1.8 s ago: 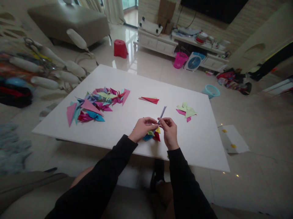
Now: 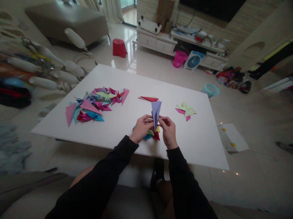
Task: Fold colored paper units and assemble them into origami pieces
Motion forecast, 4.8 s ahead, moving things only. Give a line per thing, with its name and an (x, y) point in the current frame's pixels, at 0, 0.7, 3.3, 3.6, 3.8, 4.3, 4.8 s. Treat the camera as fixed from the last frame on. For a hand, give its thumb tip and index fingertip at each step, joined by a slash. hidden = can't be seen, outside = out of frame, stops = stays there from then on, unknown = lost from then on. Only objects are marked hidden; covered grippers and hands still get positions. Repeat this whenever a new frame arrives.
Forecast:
lavender paper airplane: (156, 113) (164, 115) (151, 99) stops
pink paper airplane: (125, 95) (125, 95) hidden hidden (145, 100) (150, 110) (156, 112)
left hand: (158, 123)/(154, 120) (159, 128)/(156, 121) (132, 115)/(134, 113) (133, 117)/(135, 115) (138, 120)/(140, 118) (150, 123)/(150, 116) (156, 125)/(158, 118)
right hand: (159, 119)/(159, 121) (162, 119)/(168, 119) unknown

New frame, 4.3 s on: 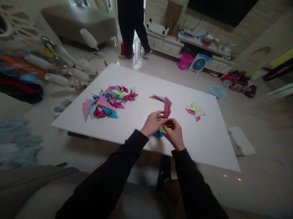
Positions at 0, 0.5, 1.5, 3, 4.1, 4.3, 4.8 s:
pink paper airplane: (167, 108) (174, 110) (169, 110) (173, 112) (173, 113) (171, 113) (165, 109)
left hand: (168, 121)/(167, 114) (173, 122)/(174, 116) (168, 120)/(172, 116) (170, 125)/(174, 116) (169, 125)/(172, 116) (169, 124)/(170, 114) (163, 119)/(164, 110)
right hand: (163, 124)/(165, 122) (173, 117)/(173, 118) (175, 116)/(174, 117) (175, 123)/(169, 113) (173, 123)/(169, 114) (174, 119)/(174, 115) (172, 155)/(170, 151)

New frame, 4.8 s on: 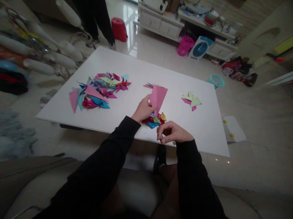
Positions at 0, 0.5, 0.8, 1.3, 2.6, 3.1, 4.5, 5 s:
pink paper airplane: (158, 98) (162, 101) (164, 104) (166, 108) (180, 104) (175, 106) (155, 87) (156, 87)
left hand: (156, 108)/(157, 99) (162, 111)/(160, 102) (164, 114)/(163, 107) (165, 120)/(166, 112) (164, 112)/(164, 113) (156, 110)/(156, 112) (143, 99)/(145, 100) (136, 92)/(139, 88)
right hand: (161, 144)/(160, 140) (171, 110)/(172, 109) (168, 110)/(168, 111) (167, 111)/(173, 107) (174, 107)/(177, 109) (176, 107)/(177, 110) (144, 89)/(143, 87) (106, 101)/(106, 104)

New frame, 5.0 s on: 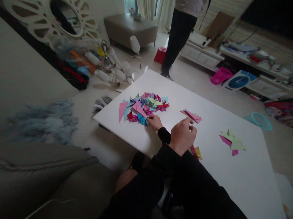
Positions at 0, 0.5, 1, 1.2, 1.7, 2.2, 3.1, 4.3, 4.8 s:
pink paper airplane: (139, 109) (167, 119) (215, 137) (213, 137) (220, 147) (222, 146) (223, 149) (218, 146) (220, 147)
left hand: (191, 127)/(194, 124) (191, 128)/(194, 124) (210, 145)/(209, 145) (216, 147)/(211, 146) (212, 157)/(215, 157) (218, 159)/(214, 152) (220, 155)/(214, 152) (216, 155)/(213, 149) (218, 157)/(212, 147)

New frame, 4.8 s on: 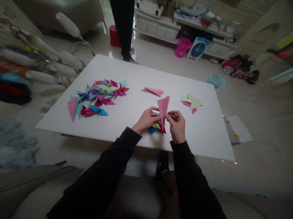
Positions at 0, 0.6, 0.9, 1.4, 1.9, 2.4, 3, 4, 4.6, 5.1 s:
pink paper airplane: (163, 108) (168, 107) (168, 107) (168, 106) (165, 106) (165, 106) (164, 108) (179, 114) (181, 112) (166, 94)
left hand: (164, 117)/(160, 112) (168, 118)/(165, 114) (167, 117)/(164, 112) (167, 119)/(163, 114) (164, 120)/(165, 116) (162, 120)/(164, 115) (163, 119)/(161, 109) (158, 115)/(160, 108) (160, 109)/(157, 109) (155, 96)/(152, 97)
right hand: (165, 114)/(168, 114) (166, 114)/(166, 115) (166, 114)/(167, 115) (165, 114)/(166, 115) (163, 115)/(166, 115) (164, 115)/(166, 116) (164, 115)/(166, 114) (171, 113)/(174, 111) (176, 114)/(177, 117) (179, 112)/(181, 112)

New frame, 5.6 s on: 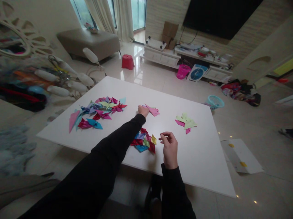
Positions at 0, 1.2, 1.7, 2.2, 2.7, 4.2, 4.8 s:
magenta paper crane: (103, 115) hidden (104, 116) (135, 124) (151, 131) (145, 139) (142, 138)
right hand: (161, 135)/(162, 135) (156, 135)/(156, 137) (155, 135)/(156, 137) (156, 134)/(156, 136) (156, 134)/(156, 130) (148, 136)/(149, 136) (146, 138)/(147, 137)

